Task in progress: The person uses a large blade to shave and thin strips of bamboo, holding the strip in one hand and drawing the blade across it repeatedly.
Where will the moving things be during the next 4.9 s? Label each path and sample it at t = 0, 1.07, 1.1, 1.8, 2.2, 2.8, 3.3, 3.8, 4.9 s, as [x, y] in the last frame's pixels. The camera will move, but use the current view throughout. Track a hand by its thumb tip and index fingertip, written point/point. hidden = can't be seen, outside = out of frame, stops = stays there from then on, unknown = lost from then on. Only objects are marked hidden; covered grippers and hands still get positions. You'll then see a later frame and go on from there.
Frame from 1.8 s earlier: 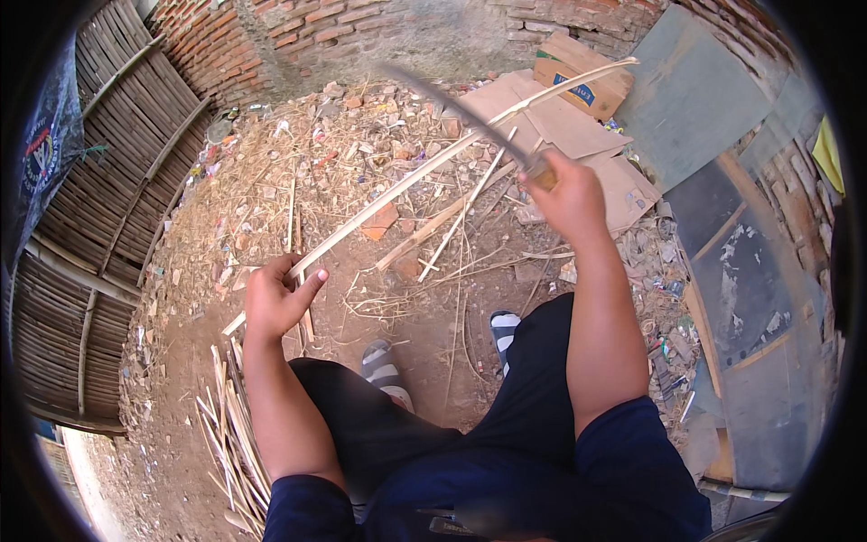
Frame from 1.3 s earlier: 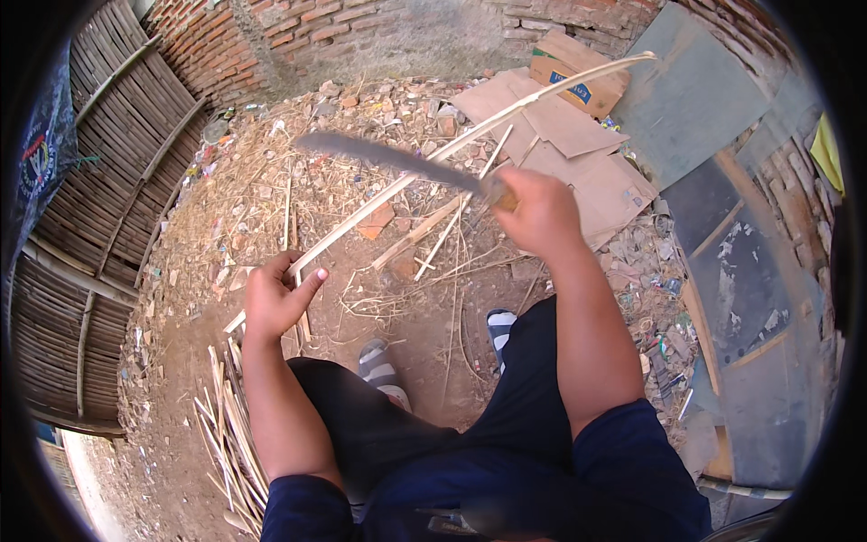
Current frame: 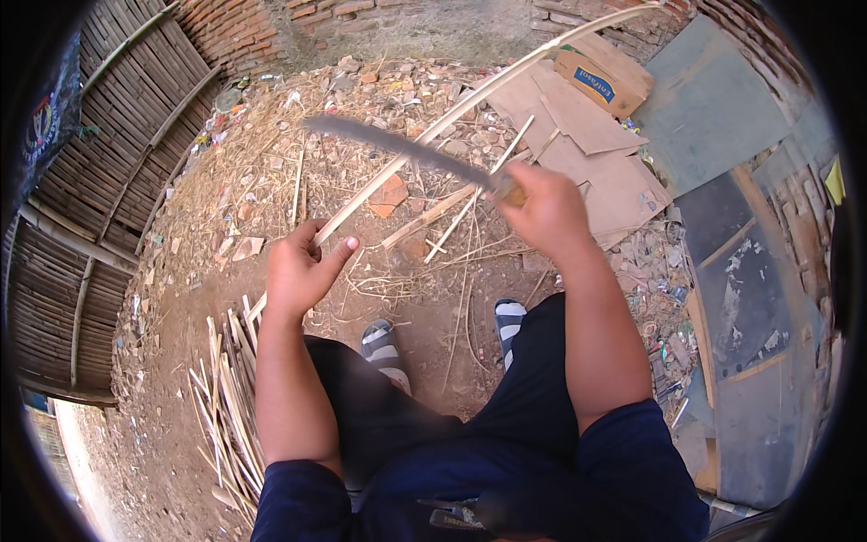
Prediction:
large machete with wooden handle: [423, 153] [427, 152] [446, 137] [483, 113] [465, 129] [477, 118] [487, 109] [477, 114] [511, 98]
left hand: [354, 243]/[331, 233] [324, 219]/[310, 217] [322, 220]/[309, 216] [317, 224]/[307, 215] [322, 225]/[311, 216] [317, 225]/[304, 217] [307, 223]/[297, 221] [306, 223]/[297, 224] [313, 227]/[301, 231]
right hand: [498, 197]/[514, 181] [500, 200]/[515, 186] [509, 193]/[523, 180] [524, 184]/[534, 165] [519, 190]/[531, 175] [523, 186]/[535, 171] [532, 178]/[546, 164] [532, 174]/[546, 163] [546, 164]/[558, 154]

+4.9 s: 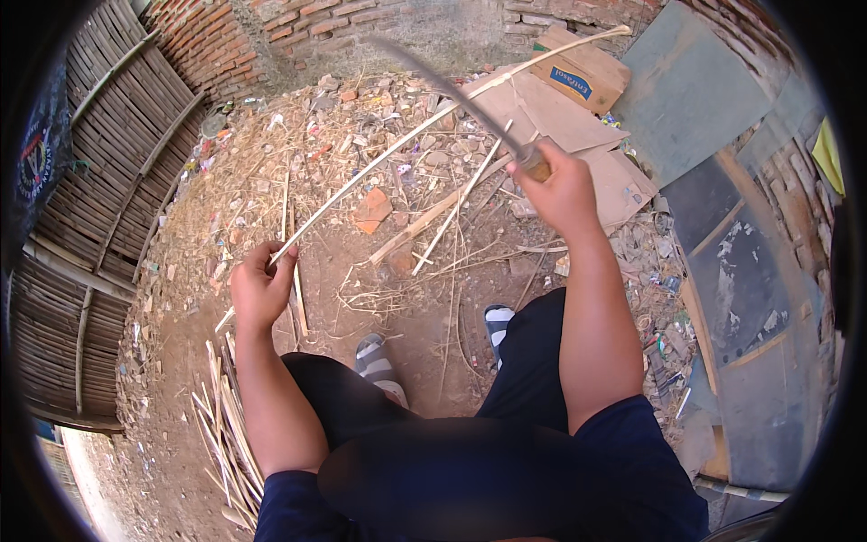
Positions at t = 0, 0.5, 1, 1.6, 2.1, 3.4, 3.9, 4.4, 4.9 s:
large machete with wooden handle: [473, 107] [486, 102] [503, 97] [429, 129] [347, 284] [329, 305] [332, 309] [325, 288] [329, 293]
long pale bamboo strip: [402, 141] [400, 145] [403, 161] [360, 186] [349, 239] [328, 274] [334, 276] stops
left hand: [293, 250]/[283, 253] [297, 254]/[282, 254] [299, 260]/[280, 259] [251, 371]/[241, 363] [283, 449]/[258, 427] [318, 459]/[276, 438] [321, 462]/[273, 440] stops
right hand: [512, 169]/[525, 158] [520, 166]/[533, 152] [535, 161]/[547, 149] [499, 185]/[509, 173] [434, 265]/[426, 250] [412, 289]/[407, 272] [413, 290]/[409, 277] [410, 288]/[411, 274] [410, 297]/[405, 280]

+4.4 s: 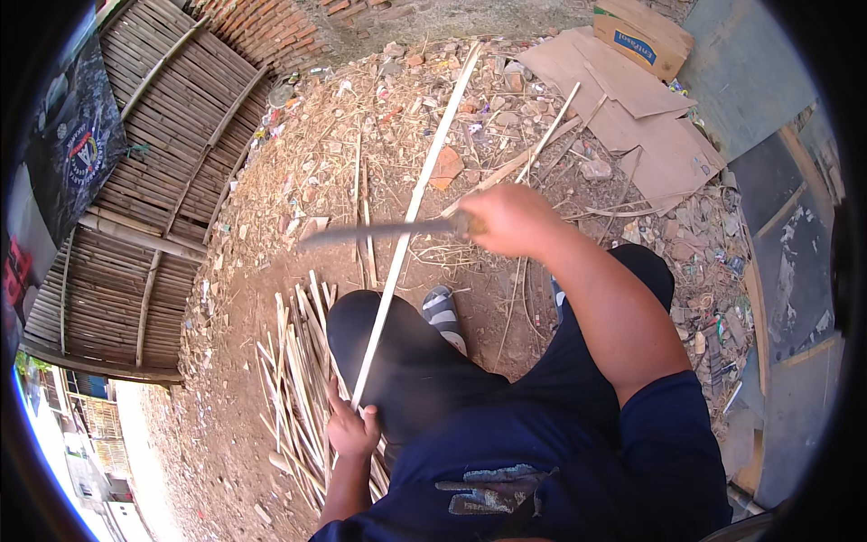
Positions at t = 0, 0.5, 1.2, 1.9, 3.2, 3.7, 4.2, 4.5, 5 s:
large machete with wooden handle: [393, 229] [396, 234] [405, 218] [430, 148] [594, 68] [602, 47] [676, 94] [703, 119] [715, 134]
long pale bamboo strip: [409, 222] [406, 224] [413, 227] [410, 210] [275, 390] [274, 377] hidden hidden hidden
left hand: [373, 403]/[328, 379] [372, 405]/[326, 382] [365, 406]/[328, 372] [378, 409]/[331, 368] [336, 457]/[295, 450] [345, 415]/[317, 403] [401, 195]/[387, 176] [479, 210]/[459, 205] [505, 244]/[490, 233]
right hand: [476, 232]/[477, 219] [475, 242]/[471, 225] [480, 224]/[478, 211] [504, 184]/[506, 171] [560, 113]/[572, 119] [563, 90]/[578, 100] [649, 111]/[653, 123] [695, 128]/[688, 132] [719, 152]/[706, 148]

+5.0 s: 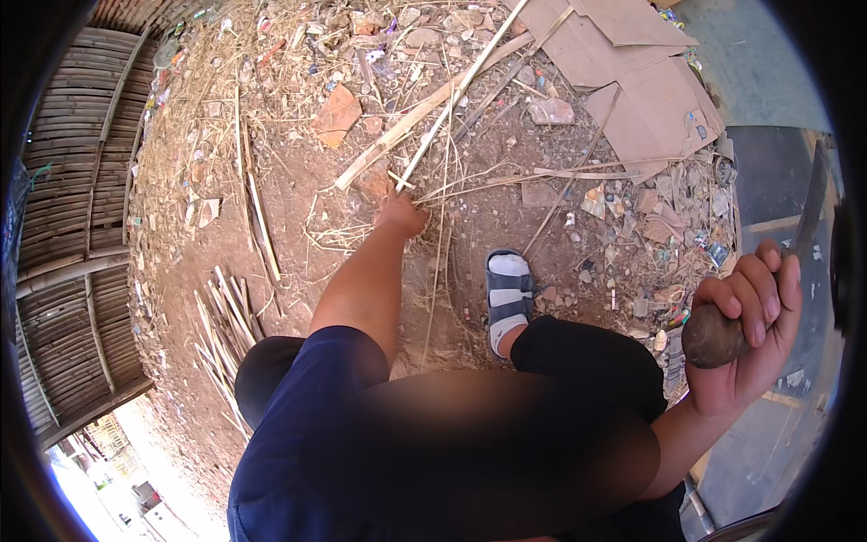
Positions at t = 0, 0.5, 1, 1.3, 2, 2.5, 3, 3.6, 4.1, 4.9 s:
large machete with wooden handle: [802, 233] [805, 236] [804, 252] [807, 268] [810, 231] [822, 268] [828, 249] [302, 192] [278, 196] [255, 198]
shorter pale bamboo strip: [458, 92] [461, 91] [459, 93] [456, 92] [458, 91] [426, 71] [234, 118] [198, 243] [190, 256] [196, 261]
left hand: [424, 210]/[405, 194] [425, 209]/[411, 199] [417, 216]/[411, 203] [411, 222]/[400, 205] [409, 217]/[396, 199] [347, 178]/[334, 152] [98, 187]/[49, 167] [57, 305]/[56, 258] [66, 327]/[70, 281] [58, 351]/[55, 303]
right hand: [790, 257]/[782, 259] [790, 263]/[779, 264] [793, 264]/[787, 269] [793, 266]/[784, 274] [788, 271]/[776, 264] [791, 269]/[787, 276] [765, 235]/[754, 233] [357, 323]/[386, 289] [325, 293]/[350, 257] [313, 319]/[331, 295]

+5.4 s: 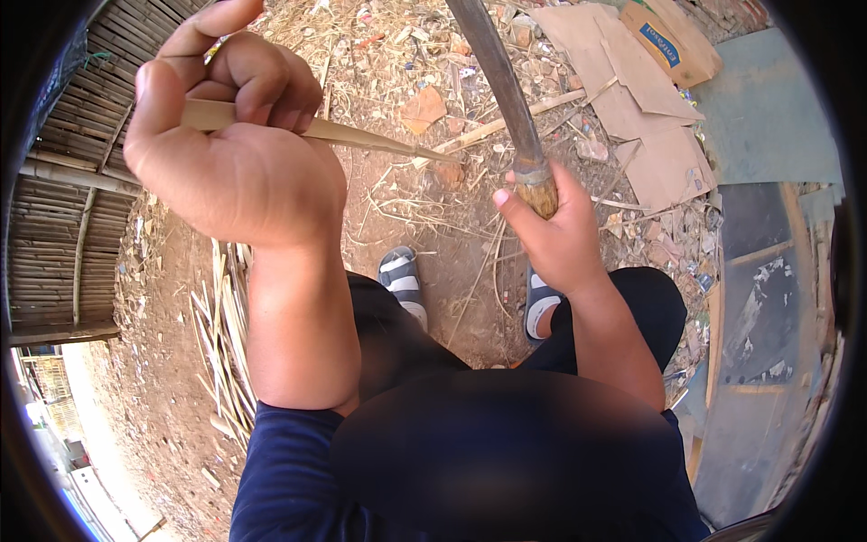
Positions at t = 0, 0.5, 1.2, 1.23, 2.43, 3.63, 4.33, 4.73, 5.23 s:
large machete with wooden handle: [509, 98] [496, 100] [410, 167] [425, 176] [439, 189] [416, 179] [437, 148] [418, 179] [411, 172]
shorter pale bamboo strip: [339, 133] [345, 132] [341, 140] [336, 132] [326, 133] [325, 137] [315, 141] [319, 132] [336, 128]
left hand: [151, 88]/[253, 9] [168, 83]/[266, 9] [172, 79]/[261, 25] [174, 79]/[261, 27] [152, 98]/[223, 43] [148, 111]/[207, 63] [137, 120]/[190, 73] [139, 105]/[198, 58] [137, 109]/[223, 62]
right hand: [500, 194]/[510, 183] [490, 206]/[501, 196] [452, 234]/[466, 218] [449, 237]/[462, 222] [451, 240]/[463, 229] [434, 247]/[443, 230] [445, 226]/[454, 213] [437, 241]/[443, 229] [435, 241]/[446, 222]

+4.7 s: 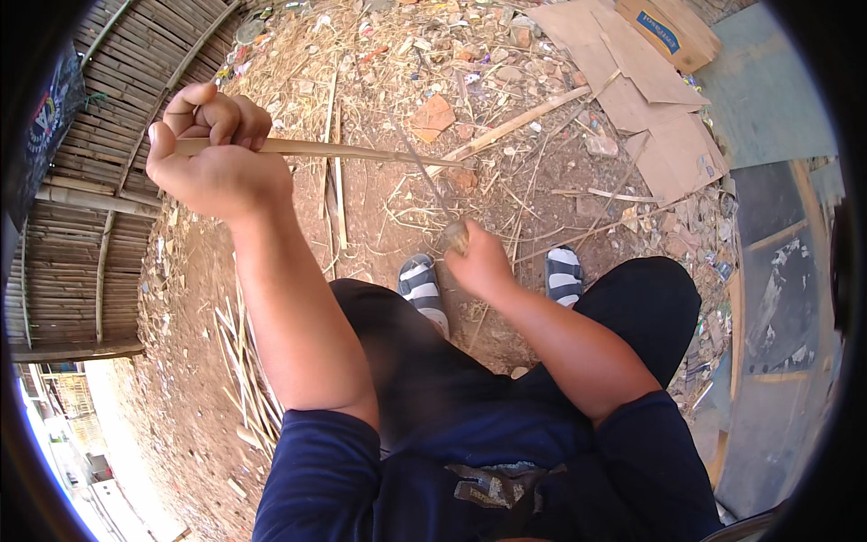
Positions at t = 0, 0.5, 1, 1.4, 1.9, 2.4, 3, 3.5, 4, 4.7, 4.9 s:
large machete with wooden handle: [431, 187] [423, 180] [428, 171] [446, 102] [435, 107] [431, 108] [427, 144] [440, 115] [438, 183] [424, 177] [414, 134]
shorter pale bamboo strip: [328, 149] [342, 144] [345, 146] [347, 144] [347, 143] [348, 143] [355, 138] [350, 142] [352, 140] [338, 144] [333, 145]
left hand: [156, 132]/[208, 86] [156, 137]/[231, 91] [164, 129]/[247, 92] [172, 131]/[251, 104] [171, 131]/[247, 101] [171, 134]/[245, 104] [182, 112]/[256, 76] [159, 115]/[240, 68] [164, 117]/[238, 73] unknown
right hand: [453, 246]/[458, 235] [450, 246]/[461, 227] [461, 233]/[469, 208] [469, 209]/[473, 184] [455, 212]/[463, 186] [461, 210]/[470, 183] [459, 232]/[470, 208] [467, 208]/[471, 180] [462, 243]/[469, 221] [460, 244]/[467, 228] [452, 233]/[460, 214]

